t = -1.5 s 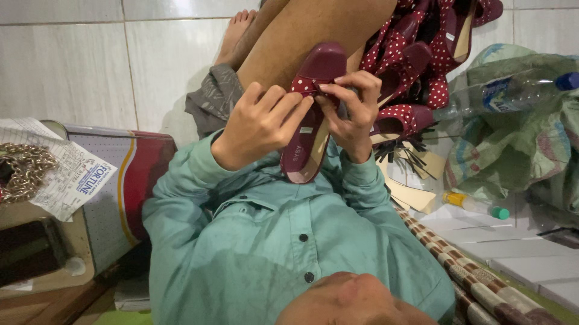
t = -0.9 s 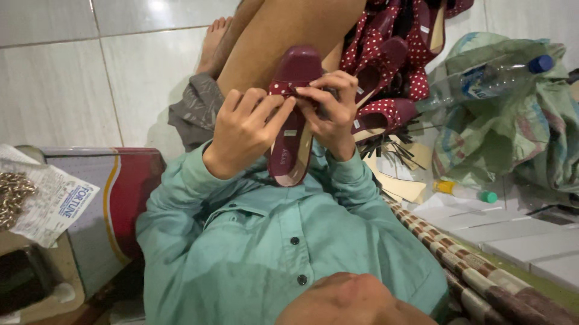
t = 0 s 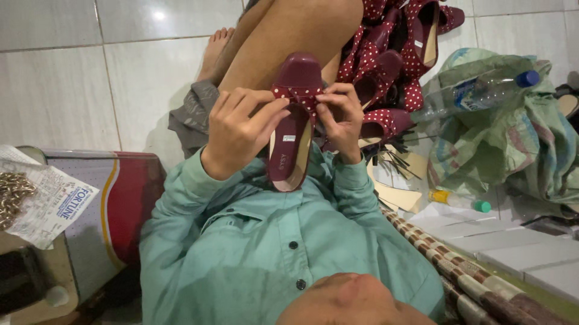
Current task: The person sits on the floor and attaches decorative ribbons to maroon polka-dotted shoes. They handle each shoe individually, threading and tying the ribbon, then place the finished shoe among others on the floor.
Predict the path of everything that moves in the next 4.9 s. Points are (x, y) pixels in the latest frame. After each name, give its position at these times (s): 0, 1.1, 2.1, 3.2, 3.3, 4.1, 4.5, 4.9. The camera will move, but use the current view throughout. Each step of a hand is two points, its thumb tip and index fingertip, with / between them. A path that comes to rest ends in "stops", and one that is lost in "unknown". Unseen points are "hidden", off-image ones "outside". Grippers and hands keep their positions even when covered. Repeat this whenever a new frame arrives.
left hand: (285, 116)/(285, 101) (286, 116)/(278, 104) (282, 113)/(279, 103) (282, 107)/(278, 98) (281, 107)/(277, 97) (279, 107)/(273, 100) stops
right hand: (319, 105)/(321, 99) (311, 117)/(317, 105) (321, 107)/(321, 100) (304, 109)/(313, 103) (304, 108)/(313, 103) (308, 112)/(313, 103) (314, 105)/(316, 98) (308, 95)/(314, 89)

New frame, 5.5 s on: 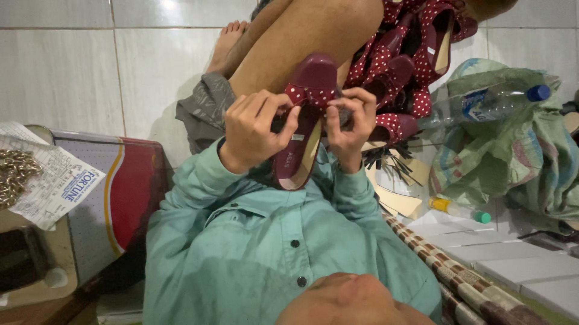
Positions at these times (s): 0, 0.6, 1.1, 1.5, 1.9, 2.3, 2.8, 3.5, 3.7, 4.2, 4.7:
maroon polka-dot shoe: (304, 122) (302, 127) (303, 125) (290, 119) (288, 119) stops
thin maroon ribbon: (311, 98) (321, 101) (312, 103) (291, 93) (291, 91) (288, 91) (287, 93) (289, 94) (290, 93) (286, 93) (294, 92)
left hand: (296, 108)/(288, 103) (302, 105)/(302, 95) (299, 99)/(300, 81) (284, 121)/(269, 71) (275, 108)/(267, 71) (280, 107)/(265, 72) (275, 85)/(273, 76) (274, 92)/(278, 80) (282, 93)/(278, 80) (279, 97)/(273, 67) (273, 107)/(291, 86)
right hand: (330, 105)/(335, 101) (320, 108)/(329, 105) (315, 116)/(327, 110) (301, 113)/(314, 92) (307, 105)/(320, 79) (300, 106)/(314, 95) (299, 108)/(305, 100) (294, 106)/(297, 100) (294, 101)/(297, 98) (297, 99)/(304, 90) (306, 102)/(303, 94)

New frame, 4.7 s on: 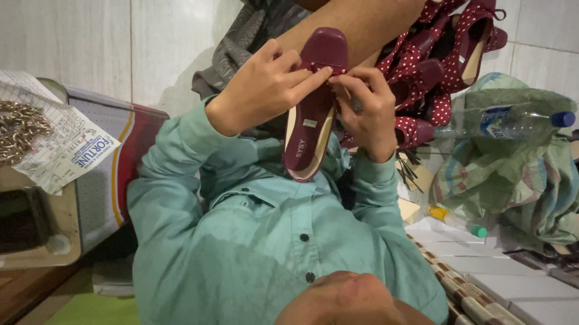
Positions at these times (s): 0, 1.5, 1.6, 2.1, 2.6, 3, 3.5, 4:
left hand: (302, 87)/(328, 67) (304, 70)/(309, 54) (308, 72)/(310, 59) (307, 69)/(310, 63) (309, 66)/(311, 59) (301, 65)/(307, 54) (302, 59)/(309, 53) (299, 57)/(304, 52)
right hand: (337, 88)/(337, 78) (332, 81)/(338, 77) (332, 82)/(336, 77) (325, 86)/(330, 80) stops

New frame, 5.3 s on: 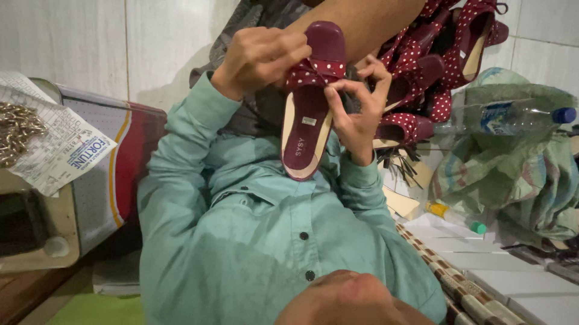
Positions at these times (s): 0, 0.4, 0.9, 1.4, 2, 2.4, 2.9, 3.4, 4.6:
thin maroon ribbon: (318, 73) (316, 71) (304, 65) (301, 65) (309, 75) (308, 72) (313, 72) (322, 68) (305, 66)
left hand: (293, 50)/(305, 49) (299, 70)/(296, 63) (297, 74)/(292, 67) (293, 74)/(285, 72) (303, 101)/(285, 59) (294, 92)/(288, 60) (291, 95)/(292, 62) (311, 77)/(315, 68) (297, 71)/(292, 64)
right hand: (328, 91)/(337, 87) (334, 79)/(341, 67) (312, 77)/(311, 65) (311, 76)/(310, 66) (336, 70)/(335, 61) (325, 70)/(323, 66) (329, 61)/(329, 61) (335, 56)/(337, 57) (312, 76)/(317, 67)

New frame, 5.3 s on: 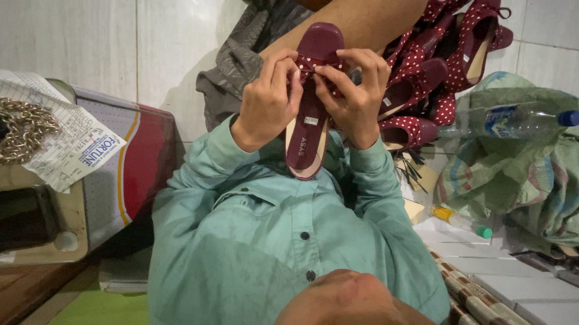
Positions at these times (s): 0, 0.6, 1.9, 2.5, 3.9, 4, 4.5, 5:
maroon polka-dot shoe: (312, 102) (313, 106) (321, 108) (314, 109) outside outside outside outside
thin maroon ribbon: (309, 70) (315, 78) (326, 74) (319, 77) outside outside outside outside
left hand: (299, 72)/(293, 66) (304, 81)/(301, 72) (315, 62)/(311, 59) (304, 57)/(304, 53) outside outside outside outside
right hand: (318, 77)/(323, 68) (318, 88)/(329, 71) (332, 87)/(343, 85) (326, 91)/(335, 91) outside outside outside outside

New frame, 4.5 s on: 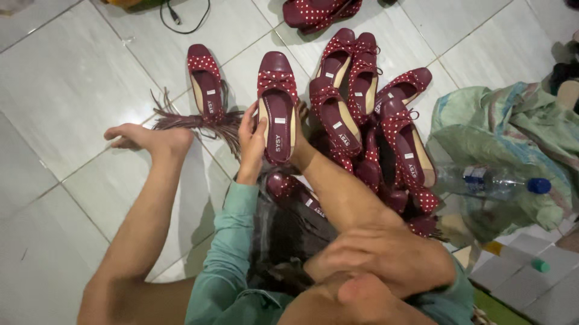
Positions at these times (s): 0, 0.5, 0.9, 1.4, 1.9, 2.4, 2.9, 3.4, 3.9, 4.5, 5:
maroon polka-dot shoe: (277, 107) (282, 70) (287, 73) (303, 75) (311, 84) (342, 84) (282, 76) (282, 79) (278, 84) (278, 76) (250, 49)
maroon polka-dot shoe: (206, 83) (206, 83) (206, 83) (205, 80) (235, 82) (237, 85) (224, 94) stops
thin maroon ribbon: (276, 82) (285, 45) (289, 45) (309, 50) hidden hidden hidden hidden hidden hidden hidden
left hand: (265, 116)/(258, 98) (265, 81)/(261, 62) (268, 86)/(265, 66) (224, 104)/(215, 93) (239, 105)/(234, 96) (253, 110)/(245, 95) (278, 98)/(269, 86) (278, 93)/(264, 82) (280, 98)/(265, 79) (290, 116)/(283, 98) (255, 87)/(248, 79)
right hand: (316, 225)/(302, 207) (291, 92)/(307, 75) (288, 101)/(303, 83) (301, 101)/(316, 87) (307, 105)/(324, 94) (345, 105)/(362, 88) (290, 87)/(299, 73) (318, 110)/(328, 94) (316, 106)/(321, 90) (332, 131)/(335, 117) (317, 113)/(325, 98)

